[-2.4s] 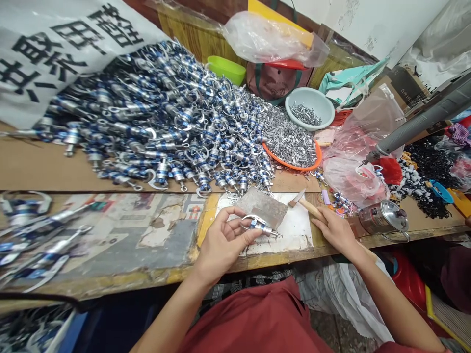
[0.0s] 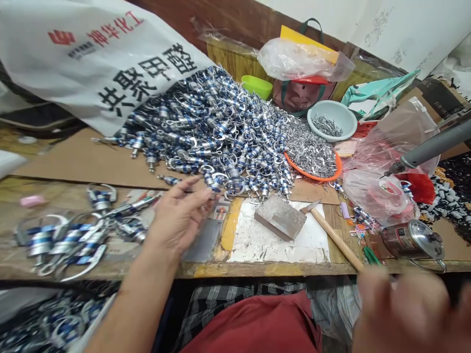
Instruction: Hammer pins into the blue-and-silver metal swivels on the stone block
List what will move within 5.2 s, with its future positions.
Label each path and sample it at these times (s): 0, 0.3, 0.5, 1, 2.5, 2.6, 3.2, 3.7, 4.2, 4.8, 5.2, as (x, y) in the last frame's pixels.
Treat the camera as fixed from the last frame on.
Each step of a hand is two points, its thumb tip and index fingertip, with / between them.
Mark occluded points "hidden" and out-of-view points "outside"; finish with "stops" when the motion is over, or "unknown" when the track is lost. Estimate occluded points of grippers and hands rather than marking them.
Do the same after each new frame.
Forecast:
blue-and-silver metal swivel: (213, 182) (251, 212) (267, 225) (276, 226) (279, 241) (279, 237) (279, 234) (279, 233) (279, 232) (282, 241) (280, 249)
left hand: (217, 192)/(202, 178) (265, 221)/(250, 190) (279, 230)/(270, 216) (271, 227)/(275, 215) (273, 234)/(273, 238) (274, 234)/(272, 228) (281, 231)/(263, 204) (279, 232)/(260, 203) (277, 232)/(263, 206) (276, 246)/(280, 233) (265, 247)/(270, 228)

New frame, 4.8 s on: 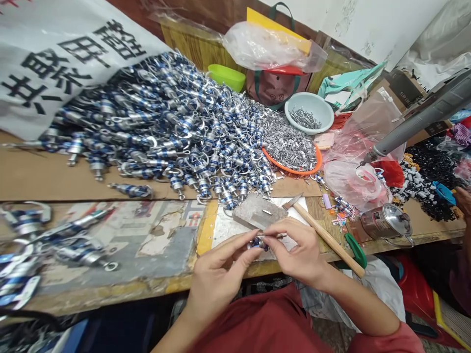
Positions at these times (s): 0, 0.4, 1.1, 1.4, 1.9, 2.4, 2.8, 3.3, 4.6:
blue-and-silver metal swivel: (259, 242) (257, 250) (256, 253) (255, 262) (261, 238) (259, 236) (259, 234) (257, 233) (262, 233)
left hand: (256, 247)/(260, 233) (244, 250)/(247, 229) (246, 251)/(246, 218) (249, 254)/(246, 218) (263, 240)/(233, 209) (260, 235)/(228, 204) (258, 233)/(227, 203) (258, 233)/(227, 202) (260, 236)/(232, 209)
right hand: (268, 237)/(261, 238) (264, 247)/(268, 247) (264, 254)/(267, 251) (259, 256)/(271, 235) (271, 215)/(267, 212) (273, 215)/(263, 216) (258, 226)/(247, 226) (271, 231)/(260, 230) (276, 225)/(265, 228)

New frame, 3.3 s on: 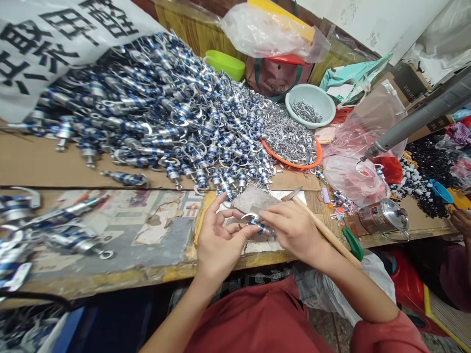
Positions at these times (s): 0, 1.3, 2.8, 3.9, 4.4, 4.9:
wooden-handled hammer: (324, 227) hidden (313, 234) hidden (318, 226) (318, 226)
left hand: (258, 225)/(227, 193) (260, 227)/(232, 200) (260, 224)/(231, 200) (243, 234)/(241, 228) (243, 239)/(247, 232) (246, 238)/(249, 240)
right hand: (271, 223)/(260, 221) (276, 217)/(265, 220) (310, 239)/(291, 221) (277, 183)/(270, 179) (250, 240)/(252, 228) (265, 254)/(251, 254)

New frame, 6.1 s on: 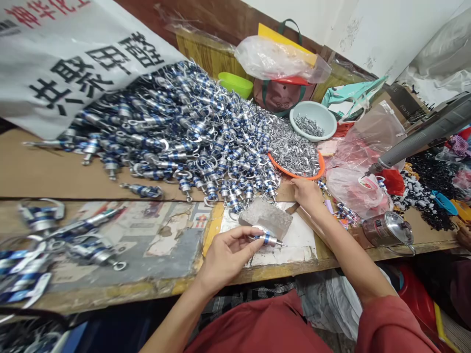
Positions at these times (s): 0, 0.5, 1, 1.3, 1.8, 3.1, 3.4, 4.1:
blue-and-silver metal swivel: hidden hidden hidden hidden hidden hidden (268, 273) (260, 244)
left hand: (265, 242)/(263, 235) (263, 237)/(249, 230) (262, 236)/(243, 227) stops
right hand: (295, 186)/(290, 186) (288, 191)/(283, 189) (273, 231)/(259, 235) (275, 241)/(259, 235) (316, 230)/(314, 221) (283, 186)/(277, 188) (283, 185)/(278, 185) (267, 238)/(259, 241)

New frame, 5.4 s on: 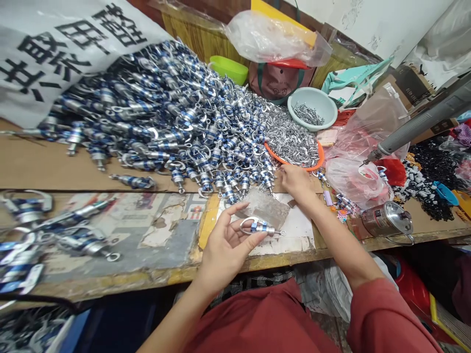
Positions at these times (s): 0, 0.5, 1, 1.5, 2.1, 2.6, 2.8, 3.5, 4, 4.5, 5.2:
blue-and-silver metal swivel: (258, 227) (259, 227) (259, 227) (259, 226) (256, 226) (257, 227) (259, 227) (187, 229) (158, 225) (128, 221) (128, 221)
blue-and-silver metal swivel: (135, 181) (135, 181) (135, 181) (135, 181) (135, 181) (135, 181) (135, 181) (135, 181) (148, 184) (251, 223) (259, 230)
left hand: (266, 230)/(249, 204) (266, 231)/(249, 204) (265, 231)/(248, 204) (264, 231)/(248, 204) (264, 232)/(249, 204) (265, 231)/(249, 204) (265, 232)/(249, 204) (200, 232)/(180, 204) (150, 187)/(167, 174) (250, 224)/(245, 211) (257, 233)/(259, 225)
right hand: (286, 173)/(282, 173) (288, 181)/(283, 182) (289, 180)/(284, 182) (270, 214)/(265, 220) (265, 221)/(252, 218) (314, 219)/(313, 211) (310, 223)/(301, 203) (316, 219)/(313, 203) (296, 191)/(290, 190) (283, 185)/(278, 184) (263, 235)/(257, 230)

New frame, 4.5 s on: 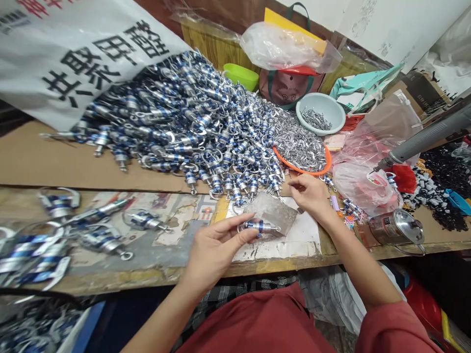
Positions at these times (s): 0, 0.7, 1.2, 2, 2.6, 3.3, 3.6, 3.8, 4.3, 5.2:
wooden-handled hammer: hidden (338, 241) (338, 241) (338, 241) (338, 241) (338, 241) (338, 241) (338, 241) (338, 241) (326, 242)
blue-and-silver metal swivel: (261, 227) (270, 234) (270, 237) (272, 234) (271, 234) (268, 230) (269, 230) (269, 231) (267, 230) (271, 234)
left hand: (259, 228)/(254, 214) (265, 237)/(267, 229) (264, 237)/(267, 237) (273, 229)/(256, 204) (270, 233)/(249, 207) (270, 230)/(242, 205) stops
right hand: (290, 189)/(285, 188) (271, 239)/(266, 234) (281, 252)/(270, 247) (306, 182)/(303, 186) (286, 206)/(275, 206) (280, 227)/(270, 226) (285, 228)/(271, 227) (287, 227)/(275, 229) (265, 219)/(259, 220) (315, 242)/(292, 225)

